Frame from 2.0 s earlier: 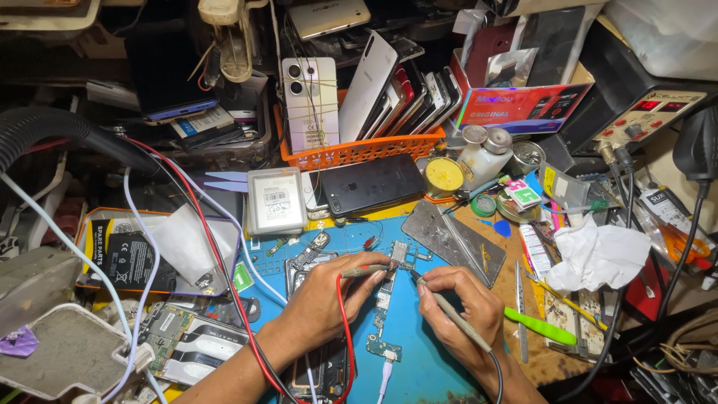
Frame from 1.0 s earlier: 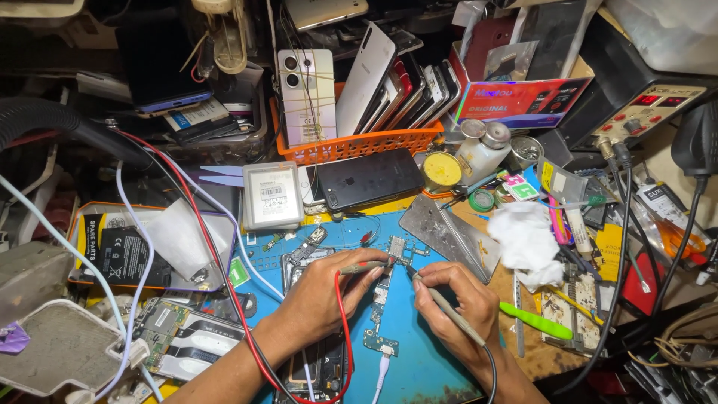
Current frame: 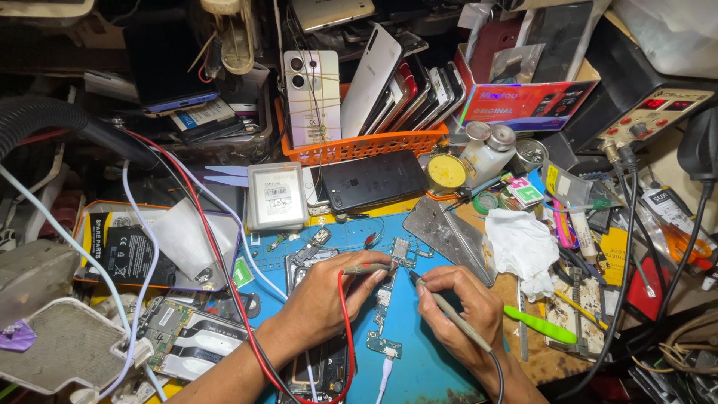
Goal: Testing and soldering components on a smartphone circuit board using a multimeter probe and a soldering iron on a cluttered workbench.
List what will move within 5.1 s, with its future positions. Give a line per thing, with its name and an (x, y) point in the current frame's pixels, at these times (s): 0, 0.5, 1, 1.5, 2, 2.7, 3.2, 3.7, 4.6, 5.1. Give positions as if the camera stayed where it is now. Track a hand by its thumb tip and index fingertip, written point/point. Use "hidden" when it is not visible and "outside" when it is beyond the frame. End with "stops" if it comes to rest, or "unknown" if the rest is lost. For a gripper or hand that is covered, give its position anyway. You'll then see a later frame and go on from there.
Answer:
grey multimeter probe with black lead: (453, 314) (453, 315) (461, 300) (456, 300) (453, 299) (454, 299) (453, 299) (452, 298) (455, 303) (455, 311)
left hand: (384, 275)/(390, 263) (379, 270)/(385, 258) (381, 275)/(387, 263) (380, 273)/(386, 263) (380, 274)/(386, 263) (378, 271)/(382, 261) (383, 278)/(390, 265) (386, 284)/(391, 270) (378, 272)/(378, 266) (377, 277)/(376, 277)

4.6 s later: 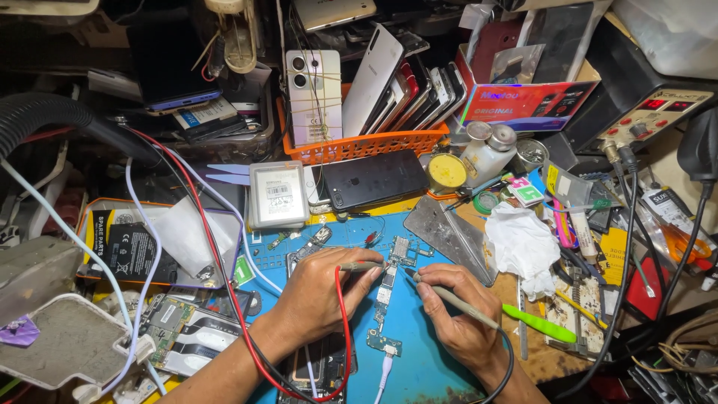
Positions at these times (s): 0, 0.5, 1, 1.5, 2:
grey multimeter probe with red lead: (360, 266) (357, 269) (356, 270) (361, 287) (346, 294)
grey multimeter probe with black lead: (455, 301) (456, 308) (454, 302) (464, 318) (444, 344)
left hand: (379, 270)/(379, 264) (377, 275)/(376, 274) (378, 277)/(375, 278) (375, 298)/(374, 299) (364, 301)/(366, 300)
right hand: (421, 287)/(423, 281) (419, 296)/(420, 290) (419, 291)/(420, 285) (427, 307)/(433, 297) (411, 321)/(416, 315)

